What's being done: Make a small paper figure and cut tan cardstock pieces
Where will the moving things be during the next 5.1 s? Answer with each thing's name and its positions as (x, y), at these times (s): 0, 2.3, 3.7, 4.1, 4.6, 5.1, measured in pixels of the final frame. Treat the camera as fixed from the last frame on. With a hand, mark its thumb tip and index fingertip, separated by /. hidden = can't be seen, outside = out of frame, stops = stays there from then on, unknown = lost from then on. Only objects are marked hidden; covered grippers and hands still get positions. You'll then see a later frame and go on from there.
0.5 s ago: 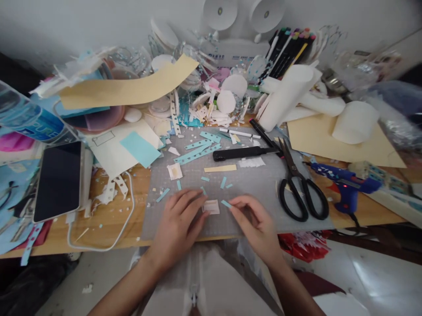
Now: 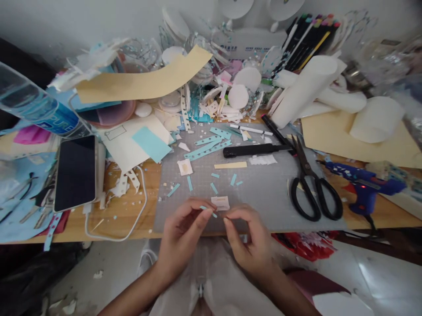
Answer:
blue hot glue gun: (367, 183) hidden (262, 201) (269, 200) (307, 185) (309, 180)
left hand: (210, 210)/(214, 214) (207, 225)/(214, 227) stops

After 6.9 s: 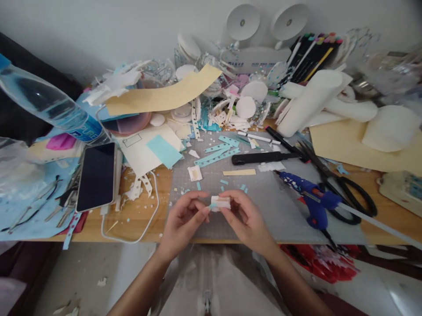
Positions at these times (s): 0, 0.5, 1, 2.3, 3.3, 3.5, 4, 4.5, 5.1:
small white paper card with tan markings: (220, 203) (220, 205) (218, 204) (218, 202) (218, 203) (219, 202) (220, 201) (226, 218) (216, 211)
short light blue paper strip: (213, 207) (214, 208) (213, 206) (210, 208) (209, 207) (211, 207) (210, 205) (214, 223) (206, 214)
left hand: (209, 208)/(209, 197) (210, 210)/(210, 198) (210, 209)/(210, 198) (204, 204)/(207, 197) (194, 200)/(202, 198) (206, 205)/(205, 200) (202, 209)/(202, 199) (226, 229)/(229, 210) (216, 221)/(216, 203)
right hand: (224, 207)/(220, 198) (223, 210)/(219, 200) (223, 211)/(218, 211) (222, 210)/(216, 210) (222, 210)/(218, 207) (223, 209)/(221, 202) (224, 208)/(226, 200) (243, 218)/(238, 207) (244, 191)/(242, 185)

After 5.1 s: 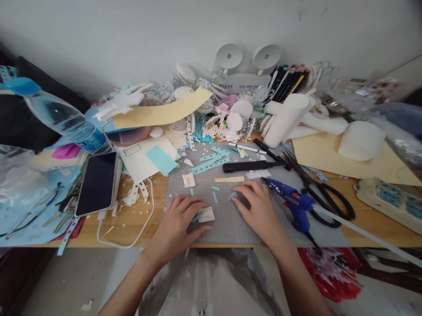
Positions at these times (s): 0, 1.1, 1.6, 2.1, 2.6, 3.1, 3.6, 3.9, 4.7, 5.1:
small white paper card with tan markings: (206, 214) (203, 213) (203, 213) (203, 213) (222, 221) (221, 213) (210, 205) stops
short light blue paper strip: (197, 218) (193, 216) (207, 216) (220, 216) (231, 216) (215, 203) (203, 209) stops
short light blue paper strip: (233, 195) (228, 197) (192, 211) (219, 217) (195, 208) (167, 229) (185, 235) (205, 234) (208, 223) (198, 217)
left hand: (207, 225)/(208, 207) (177, 234)/(186, 219) (192, 216)/(198, 210) (218, 218)/(222, 223) (185, 208)/(187, 211) (166, 224)/(162, 232) (183, 228)/(182, 237) (200, 232)/(201, 239) (209, 226)/(210, 231) (204, 220)/(200, 224)
right hand: (234, 197)/(232, 191) (232, 194)/(232, 200) (229, 196)/(227, 198) (225, 219)/(225, 221) (233, 229)/(229, 223) (232, 206)/(219, 199) (218, 214)/(208, 207) (205, 239)/(209, 246) (264, 233)/(254, 234) (284, 206)/(291, 206)

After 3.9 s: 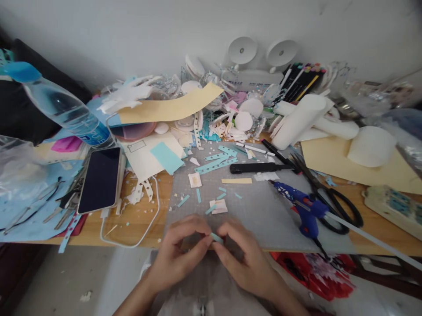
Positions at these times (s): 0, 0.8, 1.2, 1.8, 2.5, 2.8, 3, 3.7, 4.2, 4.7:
blue hot glue gun: (306, 205) (306, 205) (304, 204) (310, 233) (292, 238) (291, 238) (306, 232) (318, 207) stops
short light blue paper strip: (216, 238) (219, 227) (208, 219) (221, 218) (222, 223) (222, 222) (221, 222) (215, 220) (232, 232) (242, 203)
left hand: (210, 236)/(212, 243) (220, 230)/(221, 235) (215, 223)/(210, 227) (219, 223)/(221, 226) (216, 228)/(222, 229) (216, 228)/(221, 229) (216, 227)/(220, 227) (215, 221)/(214, 222) (233, 233)/(234, 234) (216, 221)/(224, 212)
right hand: (215, 243)/(220, 250) (277, 239)/(265, 240) (294, 211)/(299, 210) (280, 233)/(286, 251) (271, 241)/(274, 248) (271, 240)/(271, 236) (283, 230)/(290, 234) (318, 229)/(334, 238) (234, 229)/(230, 254) (246, 209)/(241, 217)

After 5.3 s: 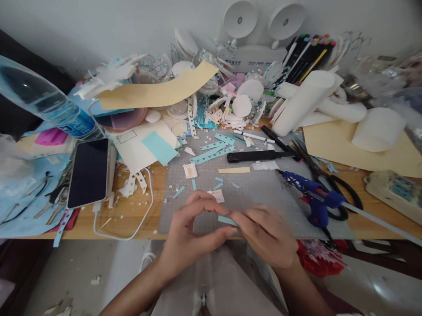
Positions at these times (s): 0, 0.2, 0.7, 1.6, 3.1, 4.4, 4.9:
small white paper card with tan markings: (216, 195) (216, 195) (216, 195) (216, 195) (216, 195) (225, 207) (219, 198)
short light blue paper strip: (227, 220) (226, 224) (224, 224) (222, 195) (226, 199) (237, 204) (227, 192)
left hand: (234, 229)/(229, 215) (233, 231)/(228, 223) (230, 226)/(230, 221) (218, 220)/(225, 207) (222, 221)/(226, 205) (186, 230)/(201, 222) (193, 228)/(181, 206)
right hand: (236, 222)/(224, 215) (235, 224)/(223, 219) (233, 220)/(239, 231) (229, 192)/(234, 206) (242, 192)/(241, 207) (235, 208)/(238, 206) (227, 199)/(230, 198)

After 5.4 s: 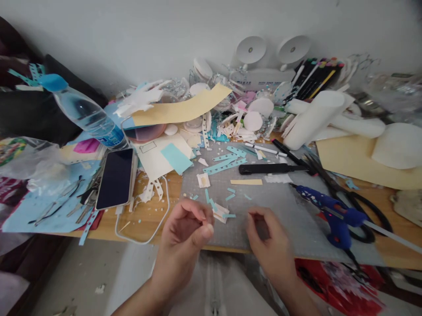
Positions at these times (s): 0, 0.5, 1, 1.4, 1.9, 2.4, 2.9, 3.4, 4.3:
small white paper card with tan markings: (221, 213) (219, 212) (238, 206) (238, 206) (239, 206) (242, 218) (238, 227) (226, 200) (231, 202)
short light blue paper strip: (212, 203) (212, 203) (233, 195) (233, 195) (238, 195) (250, 208) hidden hidden (240, 209)
short light blue paper strip: (229, 216) (225, 214) (248, 211) (248, 211) (248, 212) (240, 224) (231, 235) (217, 202) hidden
left hand: (211, 224)/(202, 223) (187, 218)/(182, 222) (190, 207)/(193, 207) (223, 230)/(214, 229) (201, 226)/(204, 227) (218, 229)/(221, 229) (206, 223)/(198, 231) (179, 226)/(180, 239) (168, 217)/(173, 212)
right hand: (248, 216)/(246, 215) (221, 216)/(223, 209) (246, 212)/(250, 202) (259, 223)/(260, 216) (242, 213)/(244, 208) (236, 222)/(247, 218) (255, 228)/(240, 223) (228, 213)/(218, 208) (192, 208)/(191, 211)

